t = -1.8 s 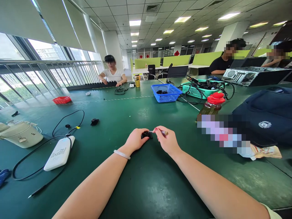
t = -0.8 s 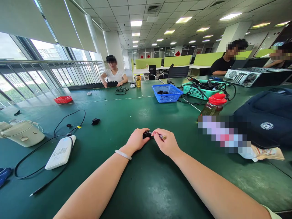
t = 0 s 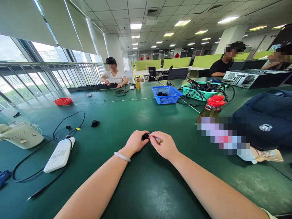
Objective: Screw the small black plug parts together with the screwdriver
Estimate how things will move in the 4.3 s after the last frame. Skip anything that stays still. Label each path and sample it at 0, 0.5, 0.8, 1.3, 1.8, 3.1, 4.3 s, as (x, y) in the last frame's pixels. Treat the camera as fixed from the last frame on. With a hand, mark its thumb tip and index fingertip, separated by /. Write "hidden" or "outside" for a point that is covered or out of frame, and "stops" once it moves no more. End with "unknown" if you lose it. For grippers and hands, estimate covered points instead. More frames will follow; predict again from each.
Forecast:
small clear-handled screwdriver: (156, 139) (159, 133) (158, 134) (159, 134) (154, 140) stops
right hand: (151, 137)/(149, 140) (156, 132)/(155, 135) (153, 134)/(154, 136) (156, 133)/(155, 137) (151, 140)/(150, 141) (151, 139)/(149, 140) (153, 136)/(149, 136)

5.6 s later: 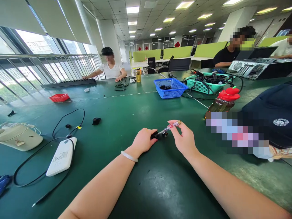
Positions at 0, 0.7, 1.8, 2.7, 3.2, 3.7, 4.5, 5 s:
small clear-handled screwdriver: (169, 127) (163, 126) (162, 129) (162, 127) (164, 128) (164, 129) (169, 128) (170, 126)
right hand: (172, 125)/(168, 123) (162, 127)/(161, 120) (163, 129)/(158, 127) (165, 129)/(160, 127) (162, 129)/(160, 122) (166, 128)/(159, 123) (172, 126)/(167, 123) (171, 125)/(168, 121)

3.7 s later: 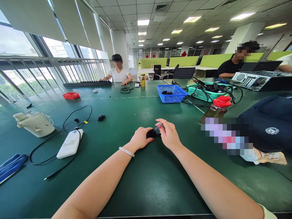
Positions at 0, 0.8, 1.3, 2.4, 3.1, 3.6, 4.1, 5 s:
small black plug assembly: (153, 134) (154, 133) (155, 133) (156, 133) (154, 133) (153, 134) (125, 127) (97, 126)
small clear-handled screwdriver: (159, 126) (163, 125) (164, 123) (162, 124) (167, 124) (167, 126) (169, 128) (165, 129)
left hand: (152, 139)/(152, 129) (150, 137)/(152, 127) (150, 137)/(152, 127) (151, 136)/(155, 126) (153, 135)/(150, 127) (154, 138)/(157, 134) (124, 127)/(127, 126) (98, 123)/(100, 119)
right hand: (160, 125)/(155, 121) (165, 124)/(162, 121) (165, 122)/(163, 119) (159, 124)/(160, 124) (168, 122)/(166, 120) (171, 121)/(169, 120) (173, 121)/(170, 120) (165, 125)/(163, 123)

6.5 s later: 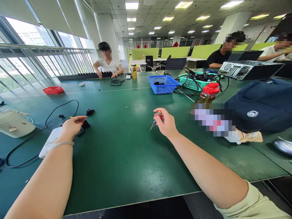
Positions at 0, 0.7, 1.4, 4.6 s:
left hand: (82, 123)/(86, 118) (82, 122)/(86, 119) (87, 118)/(85, 120) (80, 128)/(75, 127)

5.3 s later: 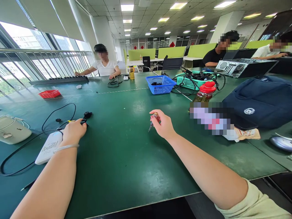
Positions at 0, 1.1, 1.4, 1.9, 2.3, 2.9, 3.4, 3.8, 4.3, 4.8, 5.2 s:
small black plug assembly: (84, 123) (85, 125) (85, 123) (144, 128) (144, 129) (144, 129) (144, 130) (141, 129) (143, 129) stops
small clear-handled screwdriver: (153, 121) (153, 121) (152, 121) (155, 118) (161, 120) (154, 127) (156, 125) (148, 137) (152, 125) (148, 120) (148, 121)
left hand: (85, 123)/(82, 120) (90, 125)/(83, 121) (88, 122)/(83, 119) (143, 131)/(144, 121) (145, 132)/(145, 123) (145, 132)/(145, 127) stops
right hand: (152, 117)/(150, 115) (151, 117)/(150, 115) (151, 117)/(149, 115) (150, 117)/(154, 121) (156, 111)/(162, 124) (146, 122)/(150, 132) (147, 121)/(150, 129) (138, 136)/(145, 139) (144, 121)/(147, 127) (146, 121)/(145, 116) (150, 120)/(145, 115)

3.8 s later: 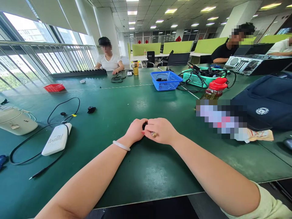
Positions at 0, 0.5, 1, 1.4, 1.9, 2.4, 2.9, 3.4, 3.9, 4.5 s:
small clear-handled screwdriver: (153, 133) (158, 121) (154, 116) (154, 117) (155, 115) (157, 114) (155, 114) stops
right hand: (143, 132)/(150, 135) (149, 117)/(152, 124) (152, 116)/(151, 111) (156, 116)/(151, 110) (154, 115)/(153, 110) (160, 112)/(158, 107) (155, 114)/(155, 109) (158, 113)/(154, 108) stops

